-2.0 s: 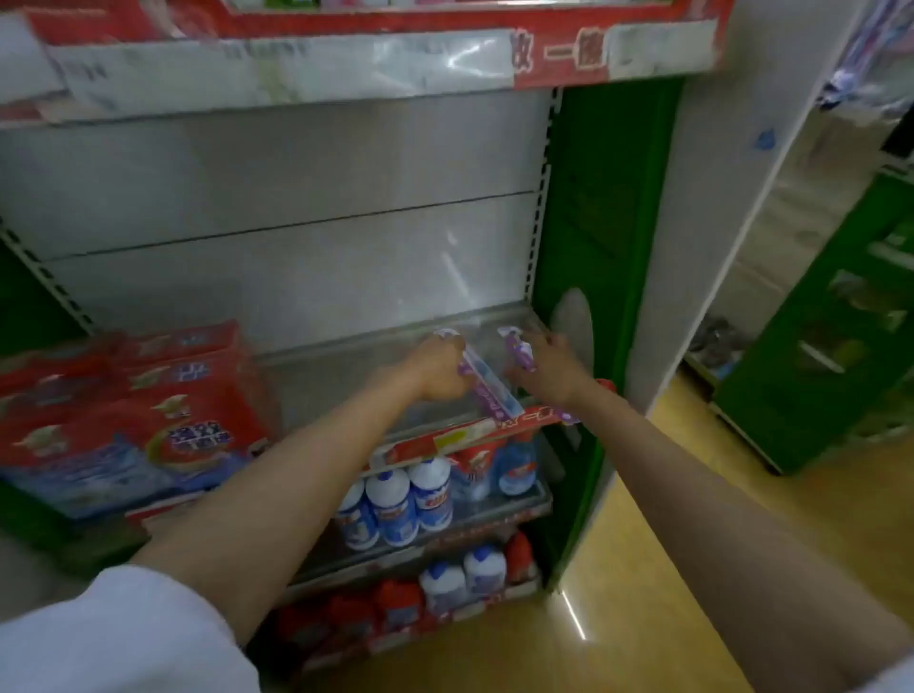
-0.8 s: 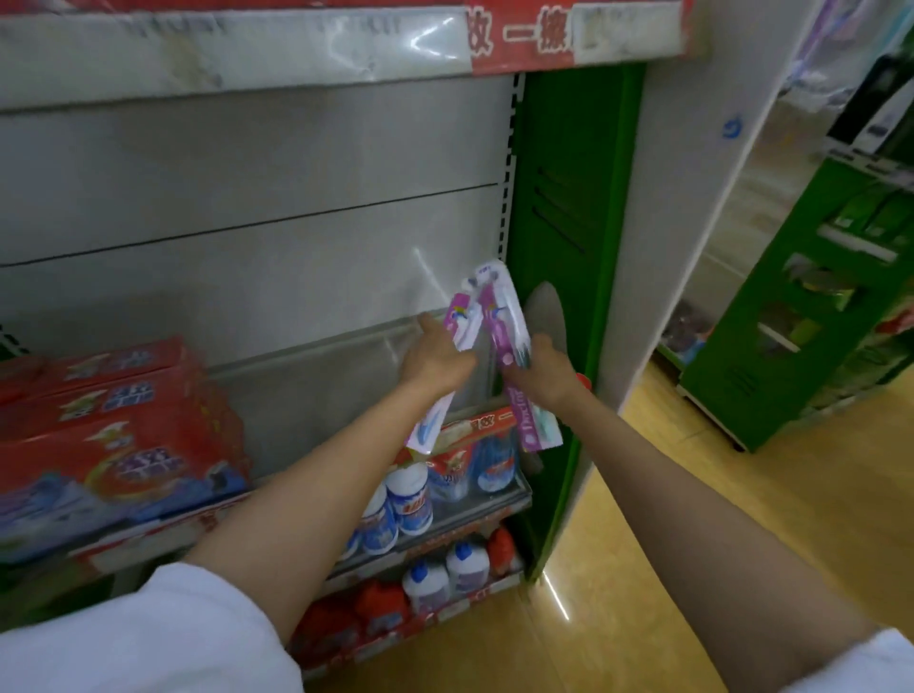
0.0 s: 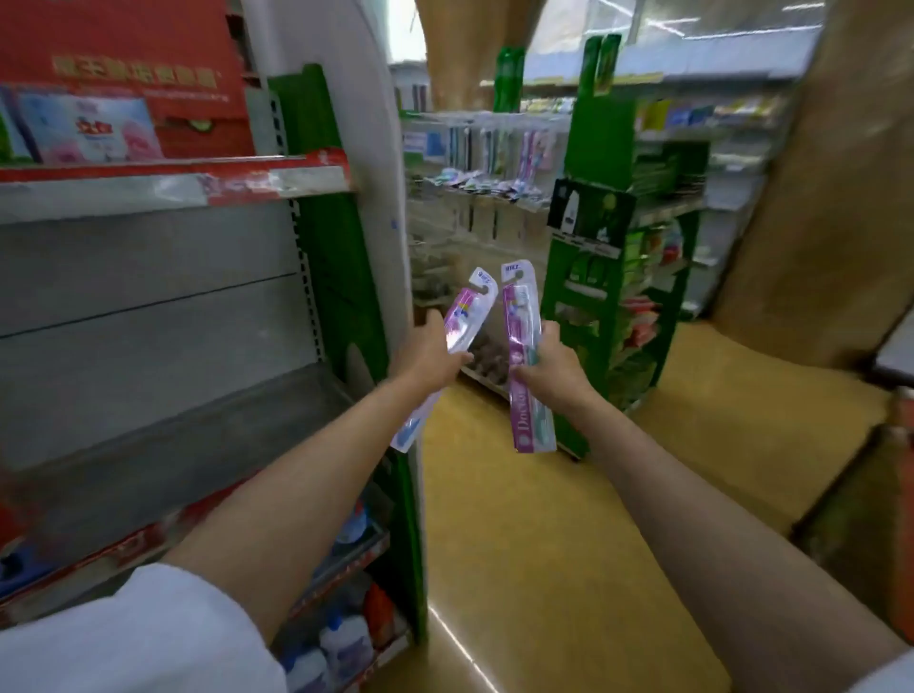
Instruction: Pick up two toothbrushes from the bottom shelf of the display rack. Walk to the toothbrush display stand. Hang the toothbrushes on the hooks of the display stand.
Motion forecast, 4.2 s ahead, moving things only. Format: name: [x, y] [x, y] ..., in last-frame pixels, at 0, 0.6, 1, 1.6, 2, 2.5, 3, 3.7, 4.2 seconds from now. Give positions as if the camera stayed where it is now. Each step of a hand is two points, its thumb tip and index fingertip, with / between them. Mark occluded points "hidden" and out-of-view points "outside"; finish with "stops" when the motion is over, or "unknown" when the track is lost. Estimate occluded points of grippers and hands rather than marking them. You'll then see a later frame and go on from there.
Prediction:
purple Doctor toothbrush pack (blue brush): [447, 354] [573, 315] [590, 308] [596, 277] [569, 255] [533, 238] [501, 220] [463, 206] [449, 192]
purple Doctor toothbrush pack: [527, 357] [662, 310] [660, 301] [650, 266] [615, 242] [573, 229] [533, 211] [489, 199] [471, 189]
left hand: [472, 352]/[443, 333] [593, 304]/[571, 292] [609, 295]/[589, 287] [613, 263]/[596, 260] [585, 243]/[569, 240] [544, 224]/[531, 223] [512, 209]/[499, 208] [472, 194]/[462, 197] [456, 181]/[448, 183]
right hand: [511, 361]/[530, 332] [647, 318]/[665, 291] [650, 300]/[668, 279] [643, 265]/[651, 253] [608, 240]/[615, 230] [569, 227]/[573, 216] [529, 209]/[534, 203] [486, 196]/[492, 192] [468, 186]/[475, 183]

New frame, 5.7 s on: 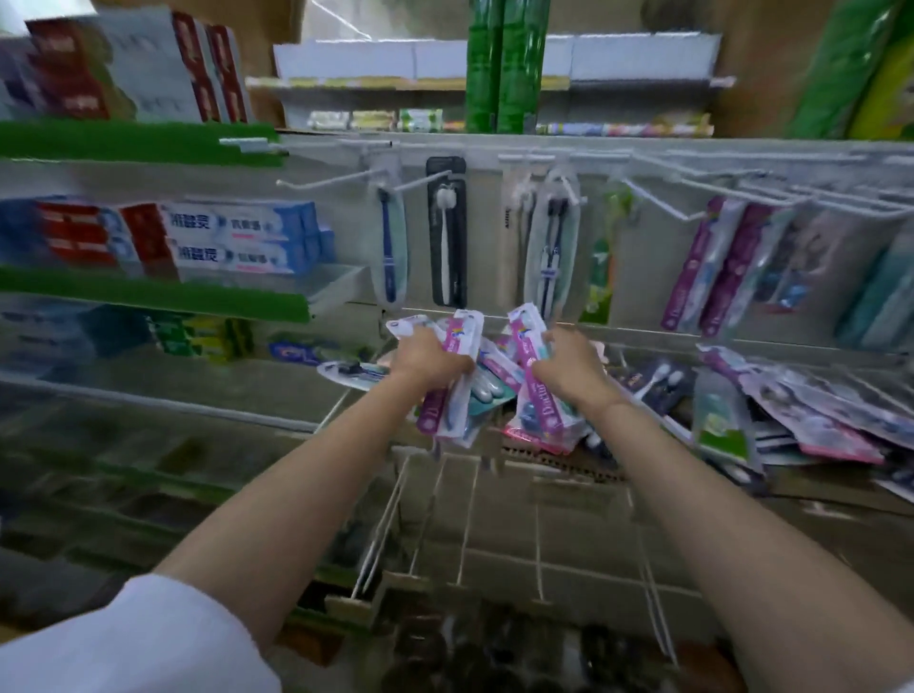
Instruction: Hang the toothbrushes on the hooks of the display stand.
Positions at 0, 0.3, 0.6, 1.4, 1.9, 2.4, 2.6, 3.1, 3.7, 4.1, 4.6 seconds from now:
purple Doctor toothbrush pack (blue brush): [451, 373] [449, 366] [453, 358] [509, 361] stops
purple Doctor toothbrush pack: [540, 370] [545, 380] [553, 381] [565, 382] [574, 387] [604, 359] [619, 331] [629, 304] [651, 287] [637, 290] [622, 280]
pink children's toothbrush pack: [540, 433] [540, 433] [540, 433] [540, 433] [540, 433] [556, 394] [558, 351] [558, 304] [576, 264] [554, 261] [554, 254]
left hand: [472, 359]/[440, 359] [485, 356]/[448, 337] [493, 345]/[472, 362] [543, 358]/[532, 364] [547, 370]/[541, 375] [546, 362]/[548, 363] [530, 347]/[544, 346] [535, 297]/[542, 290] [549, 267]/[557, 262] [527, 265]/[537, 259] [538, 269]/[537, 266]
right hand: [541, 362]/[545, 347] [556, 375]/[557, 364] [577, 361]/[582, 348] [621, 358]/[620, 356] [560, 374]/[590, 377] [598, 351]/[606, 368] [615, 327]/[629, 328] [621, 311]/[642, 308] [646, 300]/[661, 299] [629, 308]/[642, 306] [616, 302]/[625, 296]

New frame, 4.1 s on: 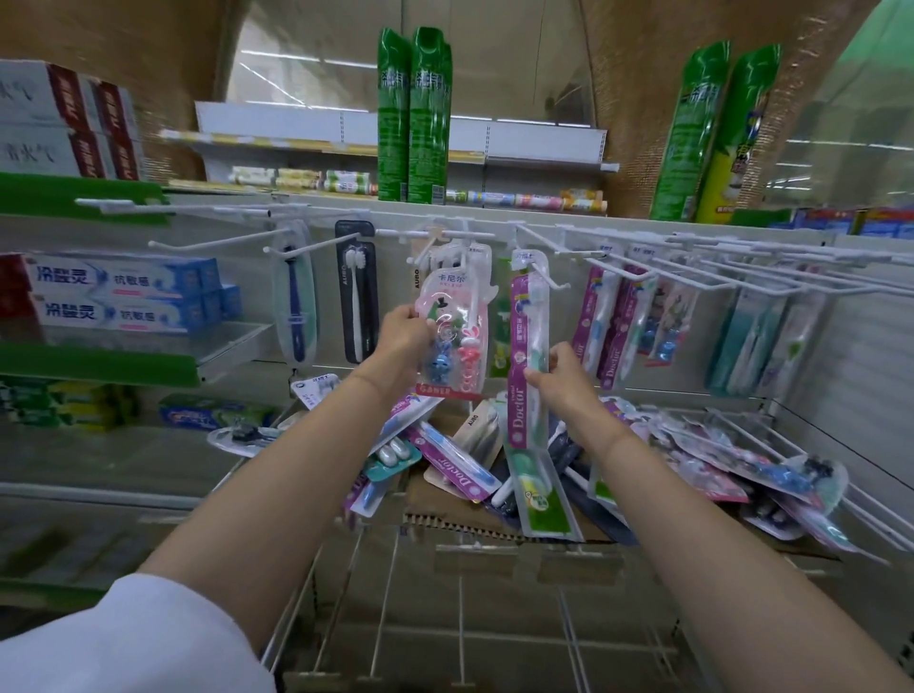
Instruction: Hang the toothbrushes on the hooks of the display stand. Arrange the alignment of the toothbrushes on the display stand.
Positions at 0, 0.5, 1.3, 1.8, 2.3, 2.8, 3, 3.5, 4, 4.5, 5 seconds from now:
purple Doctor toothbrush pack: [528, 349] [517, 338] [526, 335] [530, 319] stops
green toothbrush pack: [540, 486] [540, 486] [540, 486] [540, 486] [540, 476] [521, 484] [524, 491] [538, 476] [591, 431] [668, 383] [672, 393]
green toothbrush pack: [611, 465] [611, 465] [611, 465] [611, 465] [592, 470] [624, 478] [620, 479] [608, 469] [641, 418] [690, 368] [716, 377]
left hand: [428, 325]/[437, 320] [440, 329]/[439, 326] [435, 369]/[437, 374] [504, 402]/[517, 412] [521, 421]/[518, 422] [551, 452]/[544, 408] [560, 462]/[524, 411] [561, 425]/[537, 413] [597, 385]/[581, 376] [647, 351]/[646, 340] [662, 338]/[643, 327]
right hand: [524, 365]/[536, 363] [513, 360]/[522, 354] [517, 410]/[532, 413] [543, 435]/[551, 441] [571, 438]/[577, 437] [567, 459]/[590, 439] [576, 453]/[602, 432] [589, 447]/[604, 438] [607, 380]/[604, 371] [657, 356]/[652, 346] [680, 352]/[683, 343]

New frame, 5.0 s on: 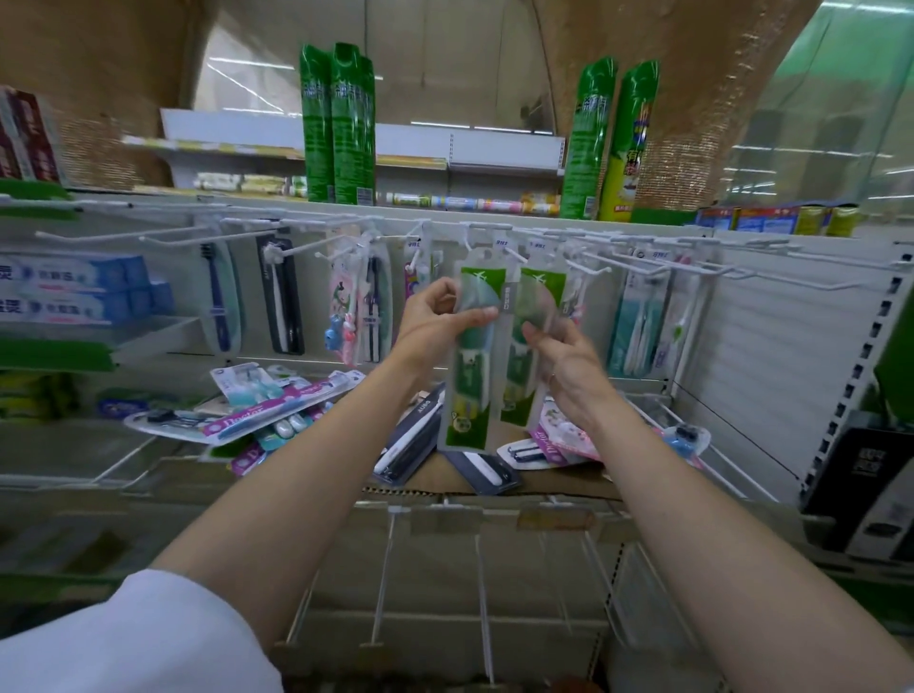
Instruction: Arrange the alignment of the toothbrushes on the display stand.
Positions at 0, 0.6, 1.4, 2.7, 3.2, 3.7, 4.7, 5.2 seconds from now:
green toothbrush pack: [474, 354] [473, 368] [464, 335] [462, 322] stops
green toothbrush pack: [530, 344] [533, 369] [519, 333] [551, 305] stops
pink children's toothbrush pack: [568, 433] [568, 433] [568, 433] [568, 433] [573, 435] [565, 422] [563, 330] [556, 320]
pink children's toothbrush pack: [677, 439] [677, 439] [677, 439] [677, 439] [622, 425] [631, 430] [618, 333] [626, 325]
left hand: [495, 314]/[478, 304] [494, 318]/[478, 312] [481, 299]/[474, 307] [515, 377]/[515, 389] [565, 410]/[542, 416] [562, 403]/[561, 399] [555, 329]/[554, 322] [538, 318]/[542, 307]
right hand: [519, 327]/[522, 319] [520, 339]/[519, 331] [508, 318]/[508, 321] [577, 397]/[575, 400] [617, 409]/[623, 424] [619, 410]/[627, 423] [629, 314]/[614, 319] [631, 310]/[632, 311]

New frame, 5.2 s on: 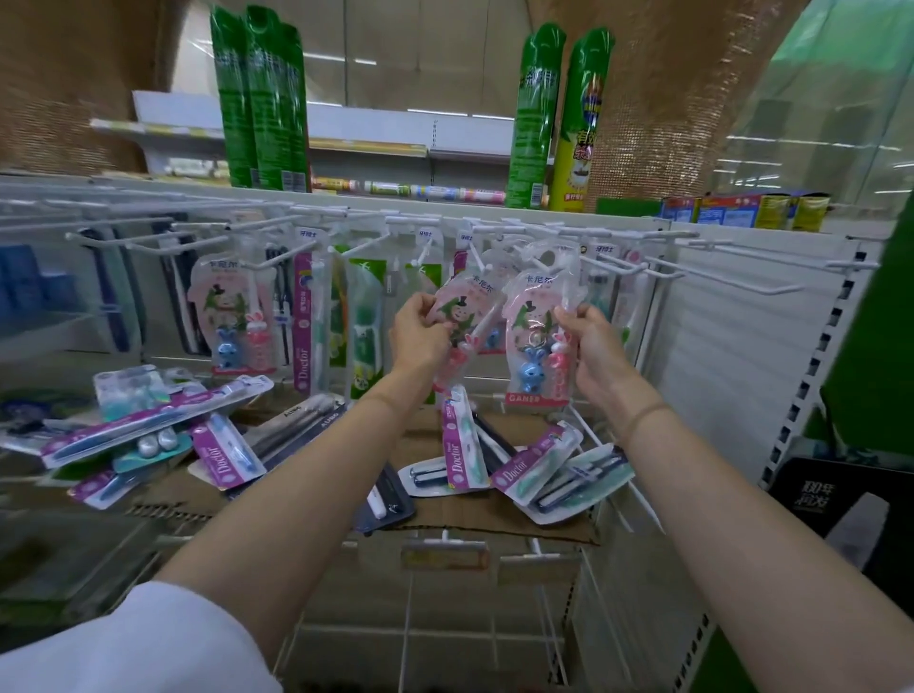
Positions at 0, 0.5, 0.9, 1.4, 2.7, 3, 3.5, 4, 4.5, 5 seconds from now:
pink children's toothbrush pack: [543, 330] [522, 321] [532, 318] [528, 317] [518, 312] stops
purple Doctor toothbrush pack: [537, 462] [537, 462] [537, 462] [537, 462] [537, 462] [568, 467] [559, 458] [592, 379] [629, 353] [601, 360]
clear twin pack of dark toothbrushes: [577, 483] [577, 483] [577, 483] [577, 483] [577, 483] [567, 484] [577, 474] [623, 382] [649, 360] [644, 365]
left hand: [443, 321]/[445, 308] [446, 323]/[446, 323] [443, 322]/[443, 321] [448, 322]/[445, 323] [525, 402]/[530, 413] [555, 436]/[552, 442] [554, 465]/[545, 449] [585, 406]/[575, 383] [603, 400]/[597, 368] [596, 382]/[582, 358]
right hand: [547, 313]/[548, 314] [531, 308]/[530, 312] [541, 304]/[545, 307] [537, 303]/[537, 306] [594, 419]/[593, 422] [607, 464]/[613, 465] [578, 474]/[590, 462] [613, 411]/[626, 386] [638, 397]/[644, 365] [640, 389]/[646, 364]

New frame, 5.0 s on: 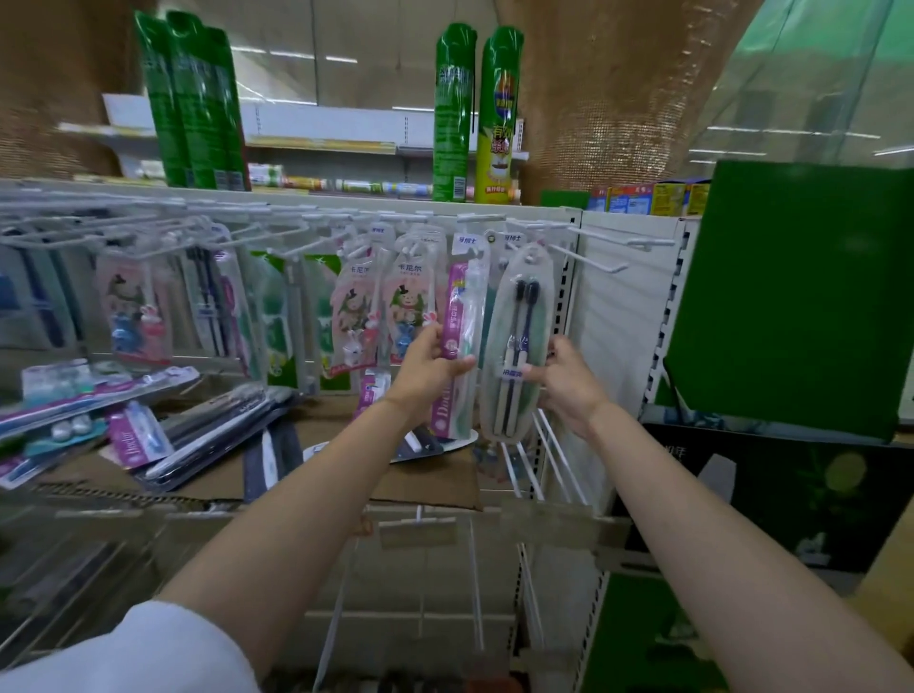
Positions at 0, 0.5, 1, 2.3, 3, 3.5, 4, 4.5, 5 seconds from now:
purple Doctor toothbrush pack: [460, 337] [459, 337] [458, 317] stops
clear twin pack of dark toothbrushes: [516, 343] [522, 336] [517, 322] stops
purple Doctor toothbrush pack: [373, 391] [373, 391] [373, 391] [351, 416] [288, 463] [304, 412] [323, 371] [326, 347] [347, 344]
black toothbrush pack with white brush: [417, 444] [417, 444] [417, 444] [414, 437] [420, 448] [432, 394] [432, 366] [432, 346] [434, 337]
left hand: [474, 360]/[466, 339] [475, 348]/[465, 333] [467, 354]/[458, 355] [358, 410]/[358, 415] [298, 467]/[304, 461] [313, 437]/[320, 413] [331, 392]/[337, 373] [342, 358]/[345, 349] [359, 358]/[360, 353]
right hand: [515, 366]/[518, 342] [529, 343]/[531, 332] [520, 345]/[530, 339] [389, 429]/[414, 430] [379, 462]/[396, 460] [401, 443]/[410, 423] [406, 415]/[409, 390] [419, 391]/[427, 377] [414, 378]/[420, 368]

